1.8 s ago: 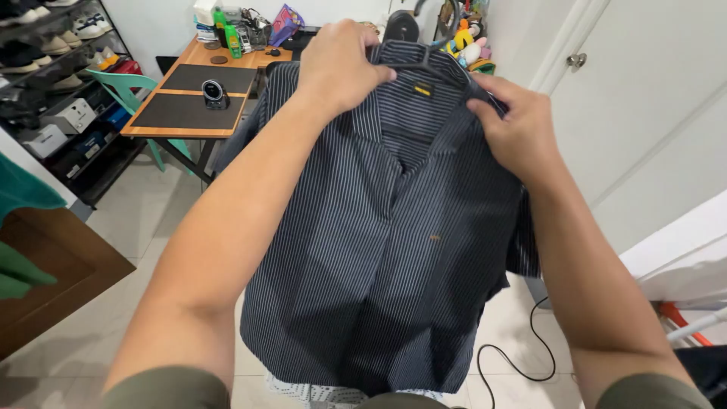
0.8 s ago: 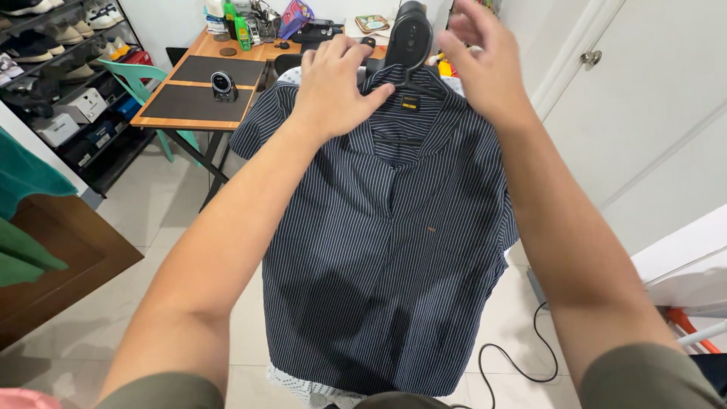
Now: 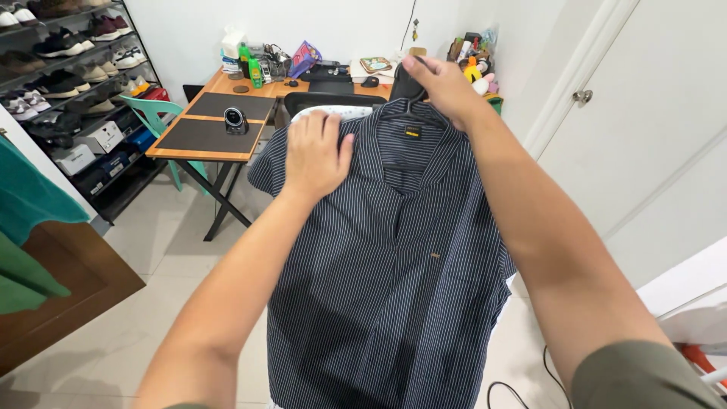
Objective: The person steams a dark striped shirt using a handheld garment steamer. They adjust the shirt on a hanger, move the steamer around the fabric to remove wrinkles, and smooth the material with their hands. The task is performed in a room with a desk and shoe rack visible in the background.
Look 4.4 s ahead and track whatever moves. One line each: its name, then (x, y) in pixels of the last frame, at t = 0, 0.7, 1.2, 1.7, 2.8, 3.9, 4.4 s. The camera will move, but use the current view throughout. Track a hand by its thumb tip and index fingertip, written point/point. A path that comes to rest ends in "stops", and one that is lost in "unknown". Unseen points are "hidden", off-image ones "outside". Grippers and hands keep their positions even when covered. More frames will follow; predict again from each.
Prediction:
dark striped shirt: (386, 256) (386, 266) (386, 269) (387, 274) (393, 274) (382, 292) (382, 299)
black clothes hanger: (409, 112) (409, 112) (409, 112) (409, 112) (409, 112) (405, 160) (453, 190)
black plastic hanger holder: (409, 82) (412, 88) (412, 88) (412, 88) (412, 88) (406, 110) (403, 90)
left hand: (354, 137)/(338, 115) (253, 200)/(256, 197) (248, 209)/(246, 195) (202, 197)/(223, 203) (257, 337)/(261, 330) (379, 142)/(382, 83) (403, 100)/(391, 77)
right hand: (408, 60)/(402, 66) (504, 195)/(522, 181) (523, 226)/(517, 213) (566, 212)/(547, 218) (521, 328)/(510, 316) (414, 173)/(424, 167) (462, 207)/(469, 202)

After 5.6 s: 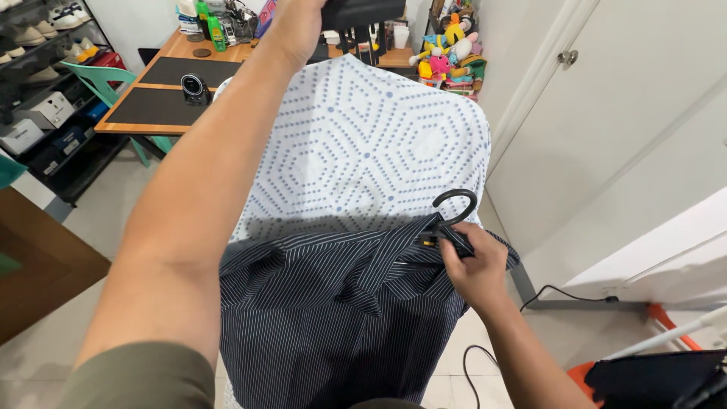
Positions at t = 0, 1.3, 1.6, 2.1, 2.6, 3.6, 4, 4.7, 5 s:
dark striped shirt: (341, 312) (350, 305) (363, 305) (382, 319) (410, 308) (417, 295) (425, 266) (410, 240) (414, 256)
black clothes hanger: (441, 227) (413, 175) (430, 171) (437, 189) (451, 192) (459, 190) (505, 58) (457, 62) (493, 70)
black plastic hanger holder: (363, 16) (376, 69) (374, 73) (383, 67) (421, 136) (439, 131) outside (425, 22) (456, 20)
white patterned ironing board cover: (358, 165) (358, 165) (358, 165) (358, 165) (358, 165) (331, 225) (323, 224) (300, 197) (317, 204)
left hand: outside (358, 45)/(369, 66) (355, 45)/(367, 69) (372, 52)/(375, 15) (410, 34)/(407, 41) (353, 75)/(340, 82) (357, 81)/(340, 87) (358, 120)/(354, 90) (367, 123)/(367, 109)
right hand: (443, 237)/(449, 227) (416, 164)/(431, 137) (435, 180)/(430, 153) (444, 143)/(444, 114) (427, 152)/(426, 130) (444, 147)/(446, 124) (459, 37)/(469, 7) (431, 41)/(425, 21) (459, 32)/(456, 20)

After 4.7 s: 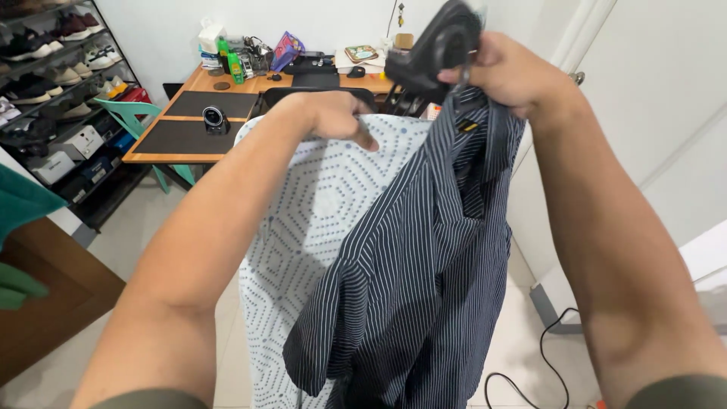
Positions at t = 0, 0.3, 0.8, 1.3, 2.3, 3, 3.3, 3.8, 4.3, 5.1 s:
dark striped shirt: (426, 267) (430, 283) (417, 258) (426, 257) (437, 275) (425, 255) (410, 251) (426, 251) (448, 259) (430, 258)
black clothes hanger: (466, 91) (500, 98) (464, 71) (406, 118) (535, 135) (482, 68) (476, 74) (468, 90) (480, 70) (478, 74)
black plastic hanger holder: (434, 55) (462, 51) (427, 42) (387, 84) (517, 39) (445, 31) (459, 29) (460, 36) (445, 36) (453, 33)
white patterned ironing board cover: (318, 227) (334, 232) (303, 235) (305, 245) (341, 226) (311, 235) (316, 202) (331, 214) (343, 238) (331, 224)
left hand: (373, 152)/(368, 122) (381, 153)/(380, 139) (378, 151)/(357, 128) (372, 150)/(337, 133) (389, 108)/(381, 113) (395, 102)/(368, 109) (393, 111)/(400, 111) (376, 106)/(376, 103) (394, 148)/(379, 148) (360, 84)/(381, 69)
right hand: (442, 78)/(435, 59) (469, 70)/(465, 59) (437, 55)/(432, 48) (398, 105)/(388, 93) (517, 61)/(521, 56) (464, 37)/(466, 27) (466, 38)/(468, 24) (465, 50)/(467, 38) (457, 47)/(453, 50) (466, 41)/(463, 24)

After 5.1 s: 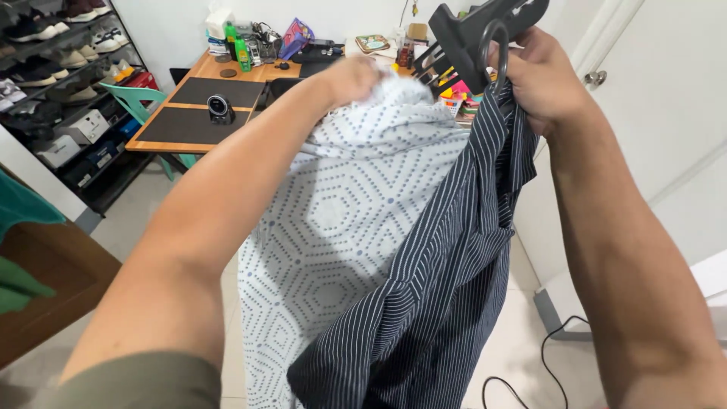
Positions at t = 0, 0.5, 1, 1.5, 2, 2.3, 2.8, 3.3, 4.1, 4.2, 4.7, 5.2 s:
dark striped shirt: (437, 278) (438, 293) (455, 283) (456, 282) (432, 263) (422, 265) (434, 266) (423, 274) (414, 282) (416, 281) (409, 291) (411, 327)
black clothes hanger: (500, 85) (520, 85) (465, 125) (502, 81) (426, 103) (421, 101) (423, 109) (405, 142) (414, 178) (413, 176) (410, 185) (434, 238)
black plastic hanger holder: (475, 40) (484, 40) (462, 71) (469, 43) (400, 85) (397, 80) (394, 90) (387, 95) (391, 107) (390, 105) (387, 110) (383, 115)
white patterned ironing board cover: (335, 233) (339, 249) (345, 251) (348, 253) (292, 225) (284, 222) (314, 245) (295, 259) (294, 276) (295, 273) outside outside
left hand: (371, 87)/(393, 71) (387, 154)/(374, 146) (433, 125)/(418, 117) (428, 144)/(403, 133) (391, 156)/(383, 124) (392, 172)/(386, 145) (352, 137)/(329, 109) (377, 152)/(339, 105) (383, 179)/(363, 110) (384, 177)/(365, 112) (388, 168)/(357, 96) (349, 206)/(345, 167)
right hand: (489, 50)/(485, 29) (499, 44)/(503, 34) (465, 87)/(465, 70) (474, 58)/(468, 49) (414, 102)/(404, 91) (409, 102)/(400, 93) (411, 119)/(412, 112) (400, 130)/(397, 105) (418, 151)/(424, 118) (416, 151)/(422, 117) (411, 150)/(420, 112) (427, 220)/(432, 209)

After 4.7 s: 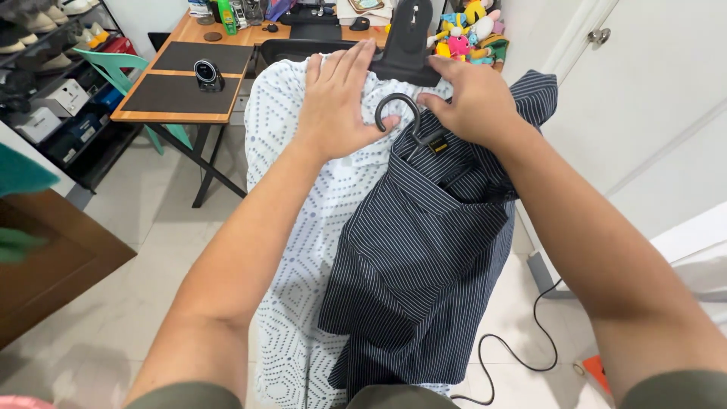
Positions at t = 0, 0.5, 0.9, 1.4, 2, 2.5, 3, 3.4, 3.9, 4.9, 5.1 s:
dark striped shirt: (420, 244) (427, 274) (362, 240) (382, 233) (379, 232) (386, 239) (387, 242) (385, 240) (383, 240) (355, 329) (357, 320)
black clothes hanger: (420, 139) (449, 187) (480, 69) (419, 63) (424, 58) (421, 65) (414, 73) (420, 76) (412, 76) (397, 254) (432, 268)
black plastic hanger holder: (407, 48) (425, 29) (425, 29) (425, 29) (425, 29) (426, 16) (415, 25) (416, 32) (416, 32) (409, 90) (424, 74)
left hand: (399, 119)/(368, 40) (367, 153)/(362, 112) (302, 124)/(316, 116) (280, 100)/(277, 80) (304, 73)/(310, 51) (412, 11)/outside outside/(415, 8) (339, 93)/(320, 73) (318, 116)/(308, 96) (310, 177)/(303, 182) (366, 160)/(360, 151)
right hand: (421, 101)/(431, 60) (443, 168)/(447, 158) (508, 102)/(505, 73) (443, 83)/(443, 64) (452, 78)/(454, 62) (449, 85)/(450, 64) (438, 93)/(437, 72) (489, 126)/(510, 96) (511, 131)/(514, 127) (409, 152)/(393, 72) (423, 115)/(423, 49)

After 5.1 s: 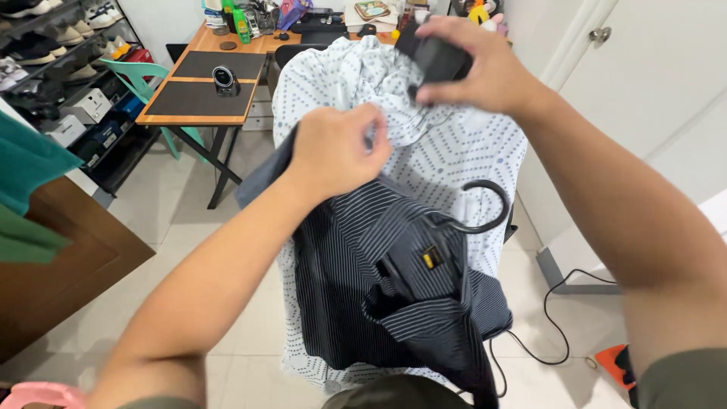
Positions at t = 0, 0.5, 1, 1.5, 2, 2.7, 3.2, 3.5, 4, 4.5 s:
dark striped shirt: (381, 273) (400, 258) (451, 216) (396, 259) (364, 247) (371, 259) (439, 319) (682, 351) (695, 304) (617, 231)
black clothes hanger: (445, 225) (463, 188) (585, 123) (465, 155) (387, 176) (402, 211) (526, 346) outside (694, 265) (640, 220)
black plastic hanger holder: (434, 59) (582, 60) (612, 115) (529, 79) (481, 95) (517, 170) (633, 325) outside outside (665, 191)
white patterned ironing board cover: (426, 153) (442, 124) (312, 109) (437, 130) (443, 168) (428, 166) stops
left hand: (386, 131)/(381, 124) (413, 114)/(408, 110) (448, 27)/(420, 46) (401, 93)/(389, 89) (347, 92)/(341, 83) (335, 144)/(327, 87) (439, 328)/(420, 317) (610, 301)/(594, 293) (633, 279)/(628, 270) (627, 234)/(591, 231)
right hand: (434, 93)/(433, 37) (597, 56)/(592, 34) (585, 109)/(545, 100) (506, 104)/(501, 41) (488, 116)/(496, 91) (514, 185)/(524, 159) (625, 335)/(615, 302) outside outside (679, 194)/(676, 174)

